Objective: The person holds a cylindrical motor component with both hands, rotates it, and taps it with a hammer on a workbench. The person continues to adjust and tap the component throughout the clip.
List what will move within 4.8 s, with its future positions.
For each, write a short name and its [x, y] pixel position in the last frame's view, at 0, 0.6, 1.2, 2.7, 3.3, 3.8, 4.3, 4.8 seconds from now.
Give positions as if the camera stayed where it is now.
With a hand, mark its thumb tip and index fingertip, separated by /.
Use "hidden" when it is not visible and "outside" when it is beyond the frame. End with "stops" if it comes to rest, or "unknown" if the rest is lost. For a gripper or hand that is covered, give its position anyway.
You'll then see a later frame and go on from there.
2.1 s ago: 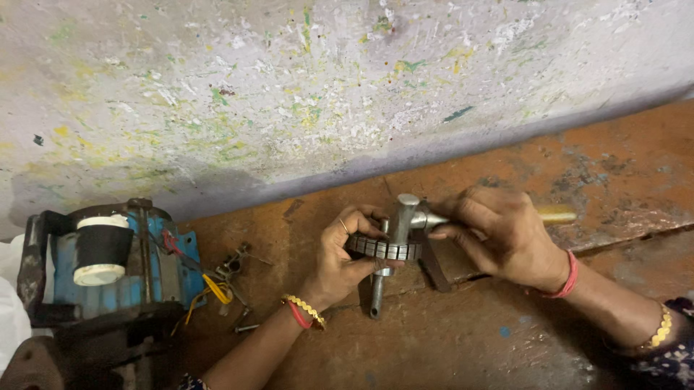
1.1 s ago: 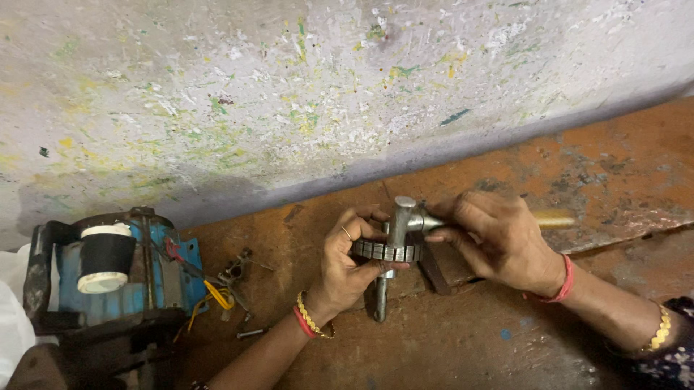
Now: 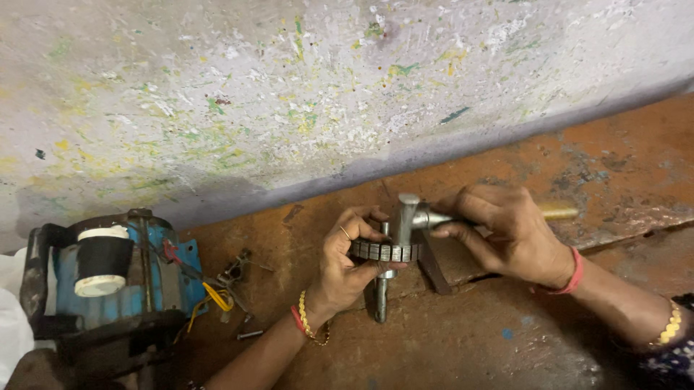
steel hammer with yellowish handle: [440, 219] [441, 214] [442, 216] [429, 212] [440, 210] [450, 207] [452, 207] [442, 201]
left hand: [402, 266]/[388, 247] [404, 267]/[389, 246] [400, 266]/[384, 245] [406, 268]/[381, 248] [408, 269]/[387, 244] [400, 265]/[374, 242] [391, 258]/[386, 228] [393, 260]/[387, 239]
right hand: [440, 231]/[439, 217] [444, 228]/[449, 211] [447, 229]/[460, 222] [435, 221]/[442, 213] [451, 219]/[454, 210] [457, 219]/[459, 198] [466, 208]/[470, 205] [446, 215]/[442, 199]

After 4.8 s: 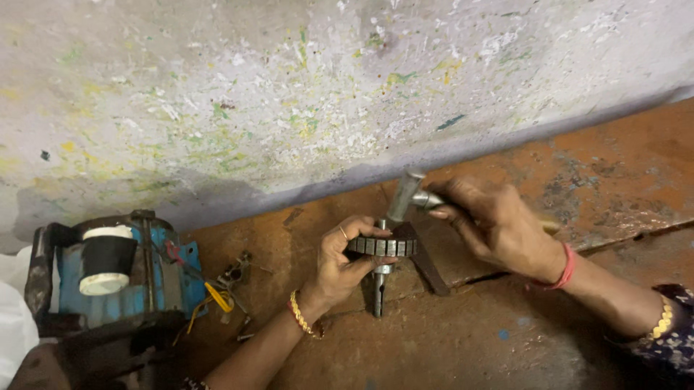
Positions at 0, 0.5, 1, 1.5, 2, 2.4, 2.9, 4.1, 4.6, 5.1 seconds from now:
steel hammer with yellowish handle: [437, 202] [436, 211] [440, 223] [424, 253] [451, 212] [440, 220] [443, 211] [439, 208] [438, 220] [437, 225]
right hand: [441, 214]/[436, 200] [442, 225]/[426, 202] [441, 237]/[438, 220] [430, 263]/[436, 250] [450, 225]/[447, 205] [440, 236]/[441, 217] [441, 226]/[443, 205] [435, 224]/[432, 211] [440, 236]/[437, 216] [436, 241]/[439, 227]

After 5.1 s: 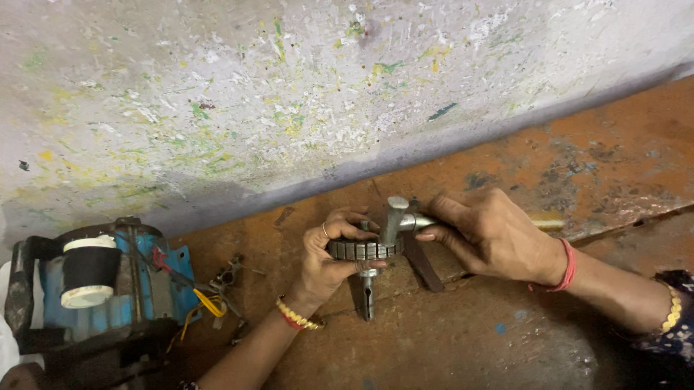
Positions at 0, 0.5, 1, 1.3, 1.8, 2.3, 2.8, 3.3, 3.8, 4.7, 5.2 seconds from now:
slotted metal motor core on a shaft: [364, 252] [364, 254] [366, 256] [368, 256] [363, 235] [366, 233] [369, 222] [361, 215] [367, 223] [371, 232] [371, 232]
steel hammer with yellowish handle: [427, 221] [428, 227] [428, 225] [428, 224] [430, 205] [430, 202] [427, 196] [427, 192] [436, 199] [440, 202] [428, 197]
left hand: [381, 269]/[374, 244] [382, 271]/[373, 245] [385, 272]/[376, 247] [385, 273]/[376, 247] [372, 243]/[365, 224] [374, 238]/[358, 210] [379, 225]/[371, 217] [363, 215]/[360, 204] [371, 225]/[358, 213] [352, 201]/[351, 217] [344, 198]/[350, 195]
right hand: [426, 238]/[430, 223] [427, 241]/[422, 226] [436, 237]/[423, 215] [430, 239]/[428, 225] [433, 218]/[435, 200] [428, 212]/[428, 192] [423, 206]/[431, 193] [425, 202]/[435, 189] [439, 212]/[438, 186] [433, 213]/[433, 192] [432, 212]/[427, 189]

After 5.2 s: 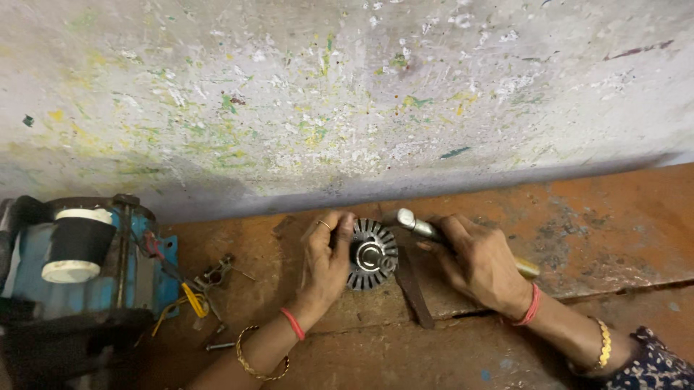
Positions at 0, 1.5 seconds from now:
left hand: [352, 217]/[354, 216] [387, 286]/[370, 217]

